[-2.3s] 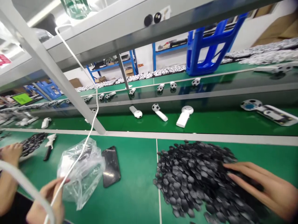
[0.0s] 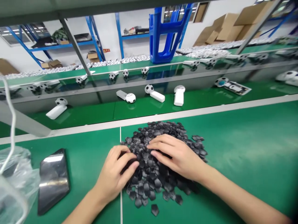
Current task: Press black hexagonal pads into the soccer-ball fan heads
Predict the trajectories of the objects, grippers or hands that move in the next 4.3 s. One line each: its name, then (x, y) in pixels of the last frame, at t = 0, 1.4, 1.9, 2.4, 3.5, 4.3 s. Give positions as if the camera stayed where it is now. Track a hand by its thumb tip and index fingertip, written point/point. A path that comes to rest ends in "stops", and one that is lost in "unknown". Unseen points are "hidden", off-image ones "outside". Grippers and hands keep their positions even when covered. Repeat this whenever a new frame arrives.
pile of black pads: (157, 161) (157, 164) (150, 157) (152, 158) (151, 159) (154, 160)
left hand: (133, 160)/(135, 158) (118, 152)/(128, 138) (116, 147)/(117, 148) (109, 139)/(113, 144) (116, 155)/(126, 148) (117, 158)/(128, 153)
right hand: (153, 150)/(147, 147) (166, 150)/(157, 136) unknown

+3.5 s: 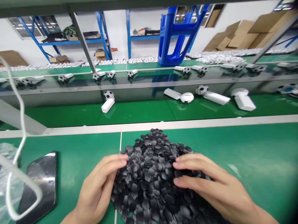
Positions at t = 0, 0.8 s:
pile of black pads: (156, 177) (163, 179)
right hand: (185, 178)/(173, 179) (209, 182)/(226, 171)

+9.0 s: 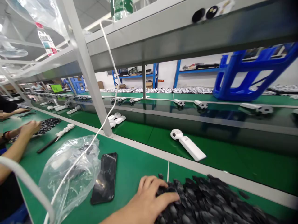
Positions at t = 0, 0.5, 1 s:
pile of black pads: (205, 205) (221, 220) outside
left hand: outside/(178, 199) (165, 207)/(173, 203) (161, 194)/(177, 199)

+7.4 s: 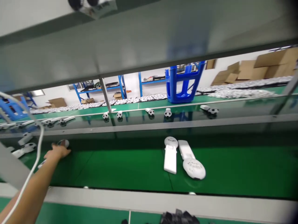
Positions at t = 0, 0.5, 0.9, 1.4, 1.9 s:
white handheld fan with blue hub: (55, 153) (84, 157) hidden hidden hidden
left hand: (80, 139)/(77, 135) (98, 141)/(98, 138) unknown

